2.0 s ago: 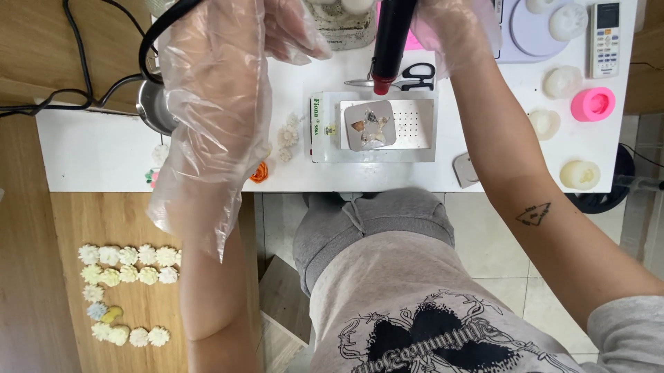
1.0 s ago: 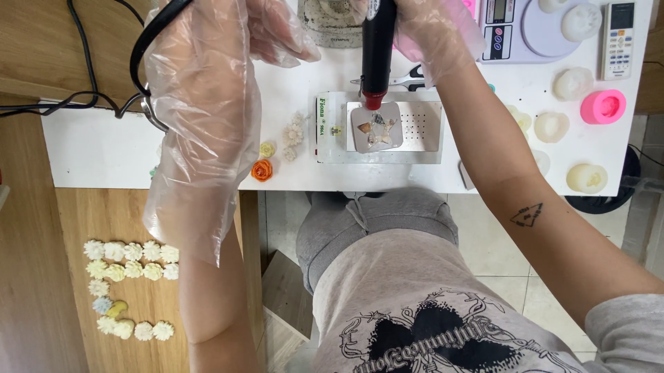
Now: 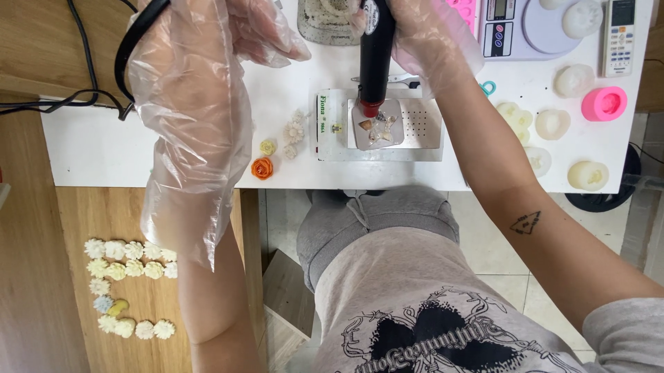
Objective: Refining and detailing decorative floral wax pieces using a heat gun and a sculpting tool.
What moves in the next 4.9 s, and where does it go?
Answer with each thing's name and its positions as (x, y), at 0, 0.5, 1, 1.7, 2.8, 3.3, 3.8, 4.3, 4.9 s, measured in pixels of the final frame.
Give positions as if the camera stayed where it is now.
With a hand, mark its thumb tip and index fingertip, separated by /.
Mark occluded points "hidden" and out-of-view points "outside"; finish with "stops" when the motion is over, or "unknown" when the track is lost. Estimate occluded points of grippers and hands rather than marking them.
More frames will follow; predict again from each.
black heat gun with red nozzle: (376, 50) (374, 51) (380, 56) (401, 186) (413, 190) (410, 189) (411, 190) (409, 186) (410, 192)
left hand: (181, 18)/(255, 52) (176, 67)/(232, 81) (141, 55)/(237, 78) (157, 245)/(233, 207) (242, 289)/(306, 261) (248, 288)/(309, 258) (242, 295)/(304, 263) (241, 293)/(302, 265) (229, 297)/(303, 265)
right hand: outside/(368, 0) outside/(359, 5) (364, 7)/(360, 4) (382, 280)/(378, 235) (420, 283)/(416, 255) (420, 282)/(425, 255) (416, 282)/(416, 256) (415, 263)/(419, 256) (414, 279)/(414, 259)

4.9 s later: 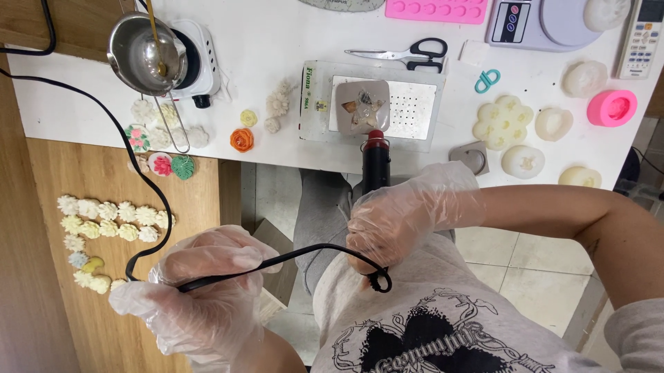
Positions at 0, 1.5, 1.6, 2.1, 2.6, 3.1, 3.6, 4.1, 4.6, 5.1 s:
black heat gun with red nozzle: (376, 191) (365, 193) (361, 195) (356, 194) (381, 162) (498, 48) (404, 11) (419, 22) (427, 27) (384, 24)
left hand: (127, 310)/(235, 269) (116, 317)/(230, 276) (109, 320)/(230, 278) (110, 321)/(215, 275) (60, 310)/(139, 270) outside outside outside (325, 8)/outside outside
right hand: (367, 283)/(372, 261) (361, 291)/(369, 258) (357, 291)/(371, 265) (341, 282)/(364, 258) (370, 249)/(370, 198) (551, 25)/(530, 13) outside outside outside outside/(379, 9)

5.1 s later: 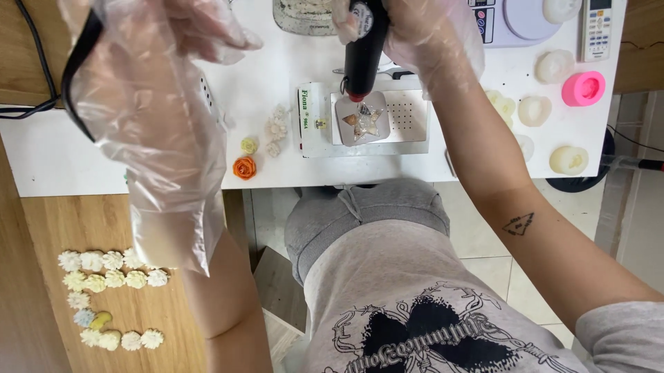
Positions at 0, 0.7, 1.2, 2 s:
black heat gun with red nozzle: (366, 41) (421, 49) (401, 45) (410, 75)
left hand: (161, 27)/(210, 23) (365, 7)/(374, 17) (318, 10)/(344, 15) (210, 68)/(267, 50)
right hand: outside/(360, 29) outside/(455, 13) outside/(425, 12) (447, 10)/(424, 44)

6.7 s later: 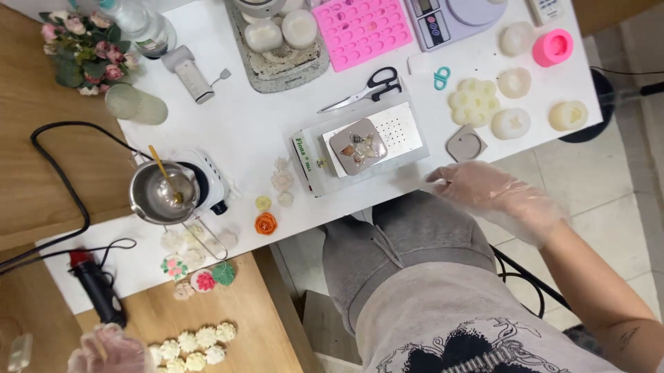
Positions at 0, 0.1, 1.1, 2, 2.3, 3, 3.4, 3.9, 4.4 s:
yellow sculpting tool with white tips: hidden hidden (436, 117) hidden hidden (457, 92) (460, 101) (413, 65) (404, 113)
left hand: (86, 371)/(92, 365) (116, 364)/(124, 355) (353, 256)/(345, 251) (283, 238)/(277, 231) (278, 242)/(271, 234) (302, 223)/(300, 215) (317, 217)/(312, 210) (382, 208)/(376, 202) (392, 223)/(385, 217)
right hand: (433, 190)/(429, 182) (445, 178)/(440, 170) (454, 37)/(444, 35) (418, 120)/(427, 118) (432, 118)/(434, 113) (450, 104)/(458, 110) (451, 105)/(444, 112) (407, 57)/(403, 63) (398, 122)/(394, 121)

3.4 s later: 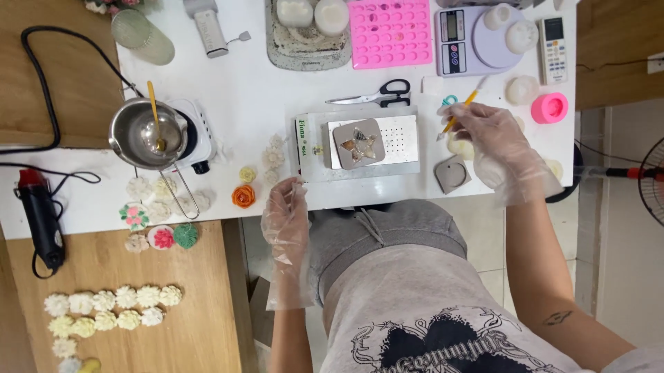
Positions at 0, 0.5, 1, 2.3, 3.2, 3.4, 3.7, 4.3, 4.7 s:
yellow sculpting tool with white tips: (461, 110) (428, 62) (409, 101) (464, 103) (397, 67) (371, 71) (349, 83) (397, 128) (397, 170)
left hand: (297, 188)/(293, 180) (361, 197)/(357, 190) (367, 212)/(362, 206) (360, 178)/(362, 173) (349, 170)/(354, 166) (350, 169)/(354, 165) (352, 167)/(357, 165) (354, 168)/(360, 166) (358, 174)/(358, 167)
right hand: (451, 113)/(443, 119) (424, 53)/(418, 60) (401, 109)/(397, 109) (456, 89)/(444, 109) (386, 63)/(383, 73) (361, 67)/(363, 80) (337, 82)/(349, 94) (377, 127)/(390, 130) (381, 172)/(381, 167)

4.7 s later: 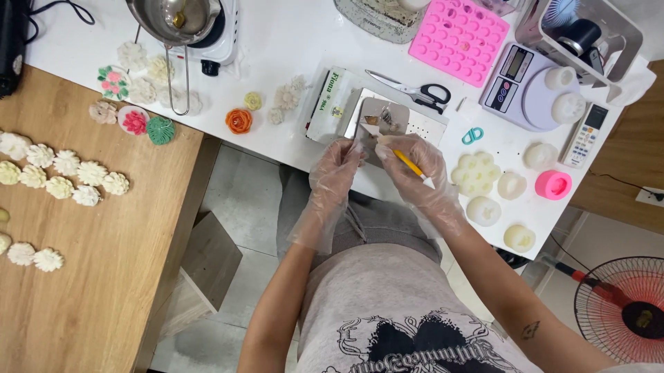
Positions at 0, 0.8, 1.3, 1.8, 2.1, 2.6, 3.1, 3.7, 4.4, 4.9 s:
yellow sculpting tool with white tips: (400, 156) (386, 163) (388, 158) (393, 153) (412, 150) (436, 111) (286, 65) (245, 67) (276, 45) (427, 48)
steel melting pot with wire handle: (173, 11) (173, 11) (173, 11) (173, 11) (173, 11) (173, 11) (173, 11) (196, 29) (197, 20) (204, 2)
left hand: (356, 150)/(359, 144) (356, 153)/(357, 148) (356, 153)/(356, 148) (355, 152)/(357, 147) (357, 149)/(359, 146) (339, 162)/(341, 160) (160, 143)/(144, 138) (208, 114)/(214, 118) (208, 109)/(214, 112) (202, 122)/(200, 126)
right hand: (384, 152)/(386, 148) (385, 163)/(384, 156) (386, 155)/(383, 147) (394, 143)/(385, 149) (396, 144)/(406, 145) (432, 98)/(440, 104) (262, 61)/(274, 66) (231, 69)/(238, 71) (255, 36)/(271, 44) (410, 38)/(420, 37)

